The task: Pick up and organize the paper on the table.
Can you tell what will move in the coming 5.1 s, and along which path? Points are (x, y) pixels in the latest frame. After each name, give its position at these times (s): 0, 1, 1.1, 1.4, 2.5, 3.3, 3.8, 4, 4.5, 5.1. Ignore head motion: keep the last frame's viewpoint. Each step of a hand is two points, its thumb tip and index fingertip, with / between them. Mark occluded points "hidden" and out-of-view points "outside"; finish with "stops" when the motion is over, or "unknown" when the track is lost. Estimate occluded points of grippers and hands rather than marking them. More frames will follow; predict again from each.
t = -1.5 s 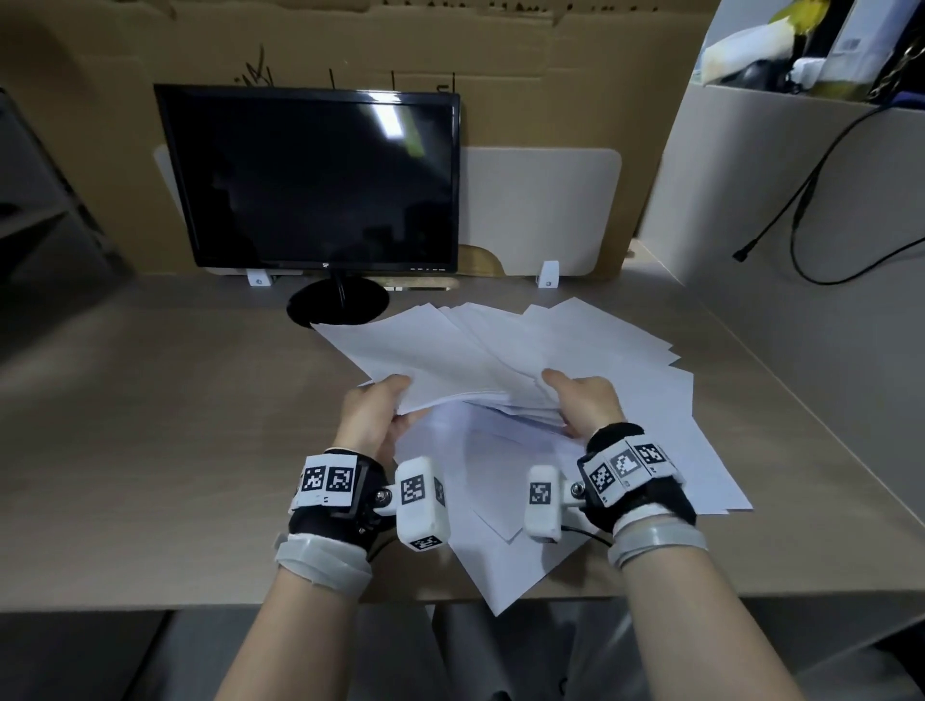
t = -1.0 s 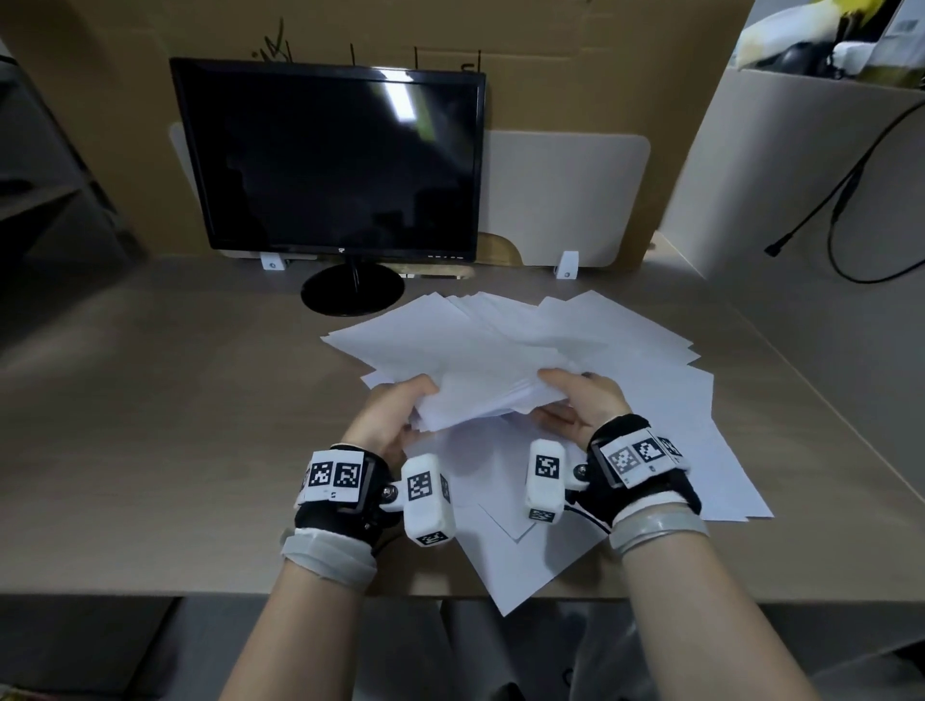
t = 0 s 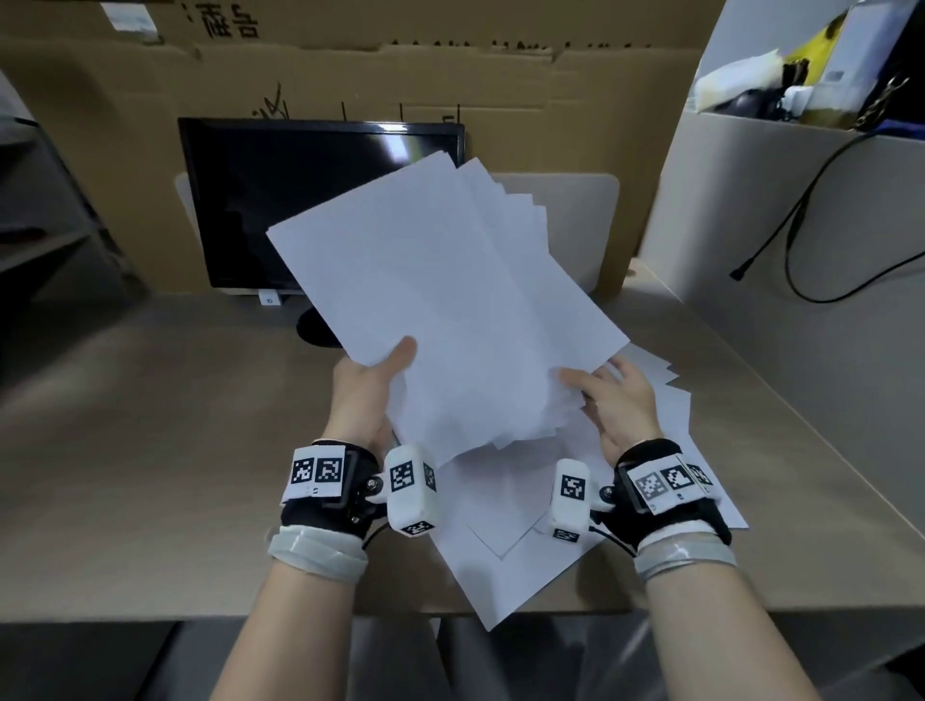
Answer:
stack of white paper: (445, 304) (447, 328) (442, 323) (444, 331) (439, 308) (558, 362) (564, 370) (562, 370) (561, 371) (544, 352)
left hand: (416, 346)/(409, 334) (408, 342)/(395, 326) (396, 338)/(388, 326) (401, 338)/(384, 320) (416, 336)/(410, 329) (483, 376)/(470, 375) (451, 376)/(434, 376) (423, 376)/(410, 382) (471, 390)/(471, 398) (405, 377)/(409, 382)
right hand: (558, 375)/(582, 350) (538, 340)/(544, 327) (558, 339)/(551, 329) (558, 354)/(547, 356) (515, 365)/(519, 361) (602, 398)/(601, 395) (600, 410)/(605, 413) (599, 411)/(604, 411) (602, 417)/(604, 416) (593, 395)/(588, 384)

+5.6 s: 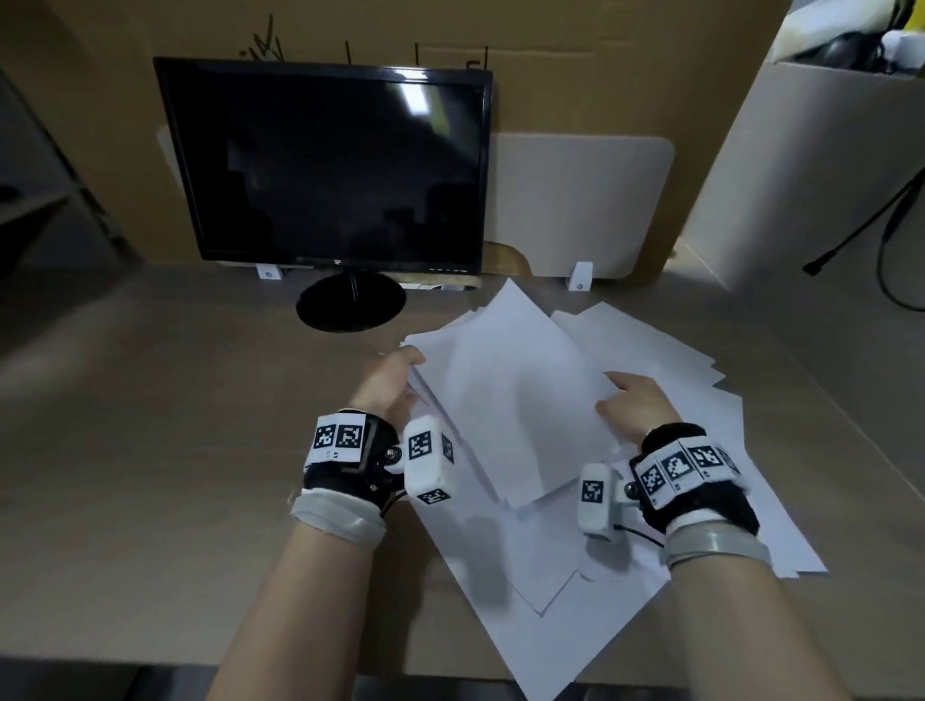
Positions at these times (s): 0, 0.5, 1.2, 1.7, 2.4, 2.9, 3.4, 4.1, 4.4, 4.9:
stack of white paper: (513, 390) (492, 400) (468, 422) (477, 395) (544, 283) (534, 319) (555, 381) (562, 389) (582, 379) (574, 370)
loose white paper sheets: (564, 520) (564, 520) (564, 520) (564, 520) (564, 520) (564, 520) (503, 549) (495, 514) (417, 393) (445, 431)
left hand: (430, 362)/(429, 375) (430, 346)/(413, 363) (409, 377)/(417, 386) (419, 375)/(421, 385) (472, 320)/(461, 294) (464, 358)/(455, 343) (395, 391)/(371, 397) (413, 435)/(420, 432) (347, 394)/(352, 390) (407, 443)/(410, 427)
right hand: (606, 406)/(582, 390) (559, 393)/(593, 378) (526, 404)/(565, 415) (542, 418)/(544, 393) (594, 329)/(622, 306) (564, 381)/(573, 369) (583, 415)/(586, 412) (589, 419)/(596, 426) (597, 404)/(610, 414) (602, 388)/(613, 389)

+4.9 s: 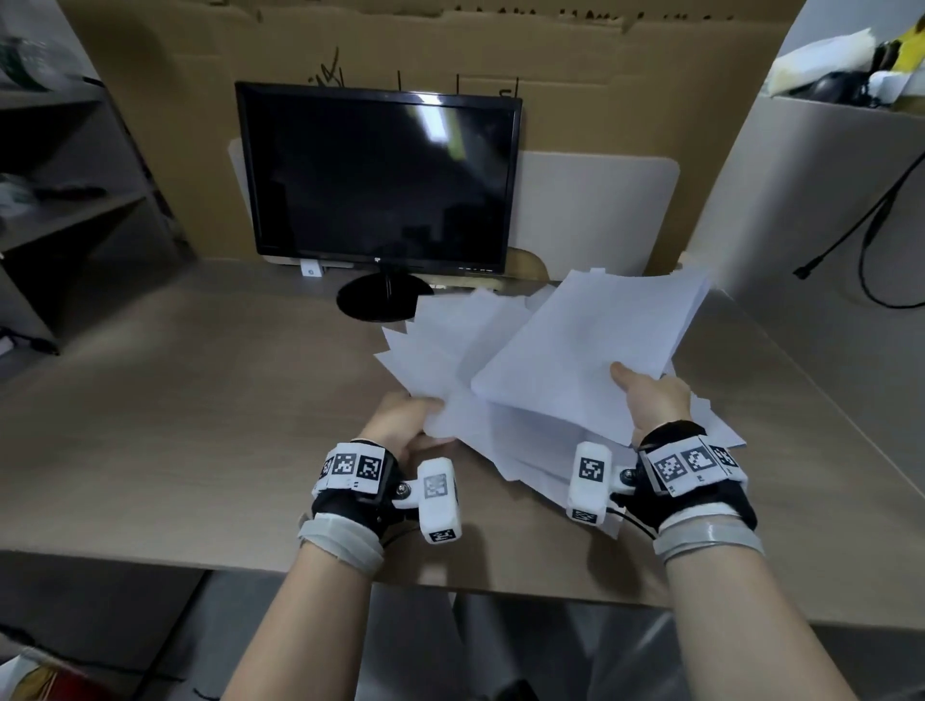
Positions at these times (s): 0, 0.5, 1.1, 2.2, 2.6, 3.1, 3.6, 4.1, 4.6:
stack of white paper: (590, 350) (544, 344) (509, 336) (523, 370) (557, 376) (544, 361) (539, 365) (538, 369) (527, 369)
loose white paper sheets: (477, 397) (555, 470) (573, 446) stops
left hand: (443, 408)/(444, 398) (451, 347)/(430, 348) (486, 371)/(490, 371) (474, 372)/(485, 370) (508, 379)/(520, 372) (502, 369)/(502, 370) (500, 370)/(501, 371) (500, 374)/(503, 368) (473, 382)/(485, 375)
right hand: (615, 365)/(624, 367) (586, 343)/(590, 344) (549, 340)/(559, 341) (566, 362)/(576, 368) (613, 368)/(618, 385) (643, 402)/(636, 410) (635, 416)/(619, 409) (585, 390)/(600, 398) (571, 383)/(577, 392)

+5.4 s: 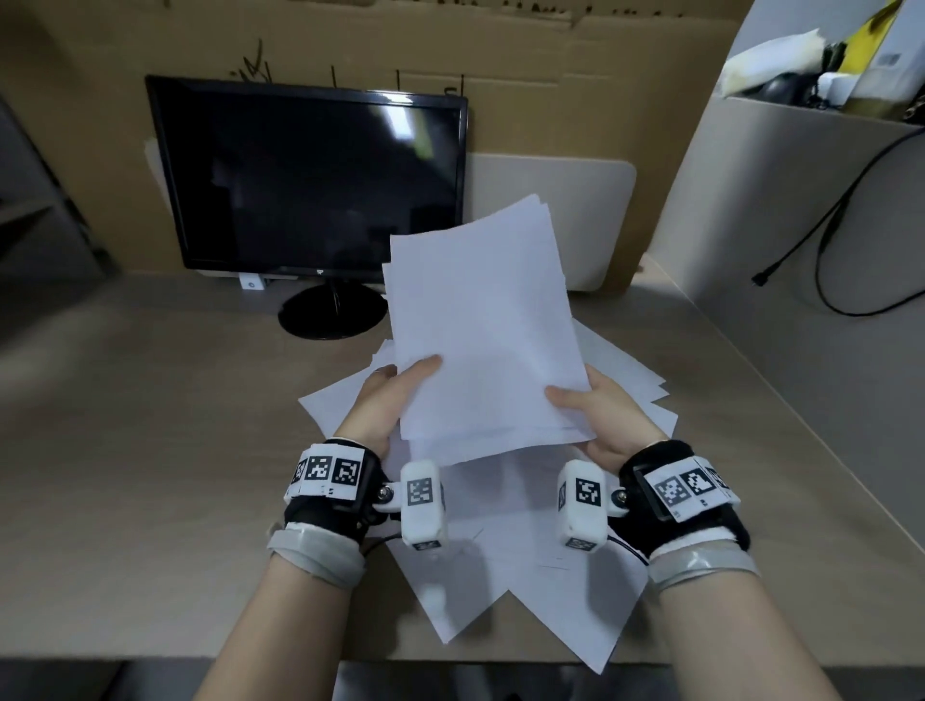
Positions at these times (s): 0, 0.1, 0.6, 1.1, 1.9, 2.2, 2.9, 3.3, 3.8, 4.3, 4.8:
stack of white paper: (484, 332) (501, 319) (536, 315) (521, 394) (523, 394) (533, 374) (483, 373) (502, 388) (484, 377) (486, 378) (460, 382)
left hand: (445, 357)/(426, 368) (450, 334)/(407, 354) (414, 355)/(418, 352) (408, 390)/(408, 392) (388, 387)/(381, 393) (318, 358)/(312, 364) (455, 391)/(463, 394) (454, 379)/(459, 385) (387, 354)/(377, 377) (423, 384)/(413, 386) (381, 397)/(393, 398)
right hand: (546, 398)/(538, 369) (563, 389)/(558, 361) (597, 380)/(595, 348) (585, 413)/(585, 425) (590, 430)/(608, 416) (592, 420)/(599, 415) (499, 405)/(496, 435) (536, 412)/(540, 414) (523, 406)/(533, 411) (528, 414)/(535, 404) (516, 410)/(509, 380)

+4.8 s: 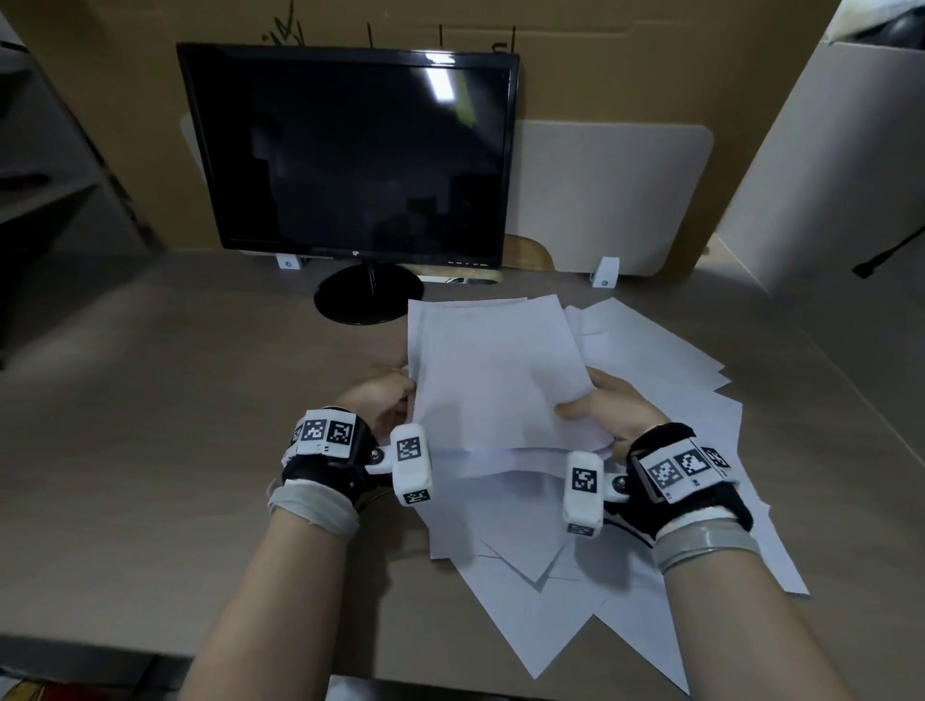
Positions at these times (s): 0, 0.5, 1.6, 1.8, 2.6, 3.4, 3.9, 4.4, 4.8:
stack of white paper: (499, 379) (487, 375) (377, 371) (366, 374) (402, 431) (382, 375) (390, 405) (400, 418) (383, 360)
left hand: (415, 391)/(427, 393) (451, 375)/(444, 359) (324, 358)/(307, 340) (315, 368)/(303, 348) (353, 465)/(348, 447) (323, 417)/(344, 417) (335, 423)/(326, 417) (366, 423)/(364, 420) (340, 415)/(316, 378)
right hand: (560, 413)/(553, 378) (553, 393)/(576, 372) (522, 411)/(492, 452) (510, 385)/(492, 380) (586, 346)/(565, 296) (449, 284)/(424, 226) (489, 409)/(469, 406) (453, 406)/(505, 372) (454, 384)/(478, 390)

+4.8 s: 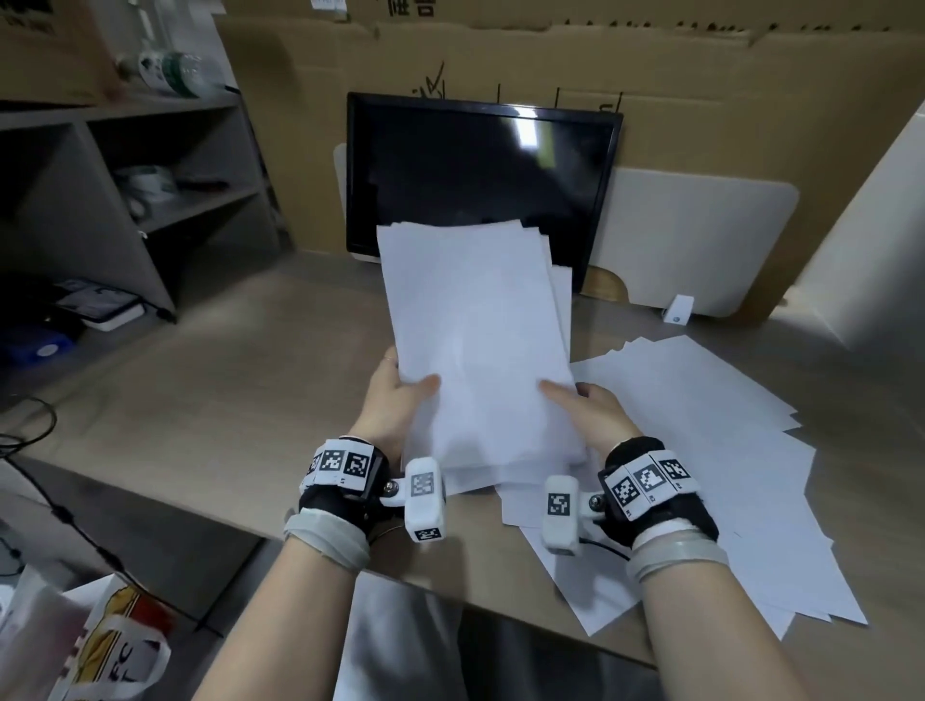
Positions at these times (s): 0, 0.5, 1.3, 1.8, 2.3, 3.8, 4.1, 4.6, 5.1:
stack of white paper: (480, 350) (512, 271) (526, 323) (537, 324) (541, 320) (709, 420) (616, 402) (596, 417) (593, 411)
loose white paper sheets: (691, 463) (691, 463) (691, 463) (691, 463) (691, 463) (691, 463) (665, 519) (672, 504) (672, 504)
left hand: (441, 387)/(423, 356) (449, 316)/(434, 288) (455, 353)/(436, 320) (466, 373)/(473, 345) (476, 394)/(474, 377) (541, 415)/(509, 401) (507, 387)/(503, 372) (533, 376)/(515, 371) (543, 423)/(532, 420)
right hand: (538, 377)/(554, 390) (583, 346)/(580, 318) (593, 339)/(621, 301) (585, 379)/(582, 350) (578, 405)/(575, 391) (777, 473)/(766, 465) (686, 432)/(678, 427) (667, 436)/(664, 436) (650, 438)/(649, 432)

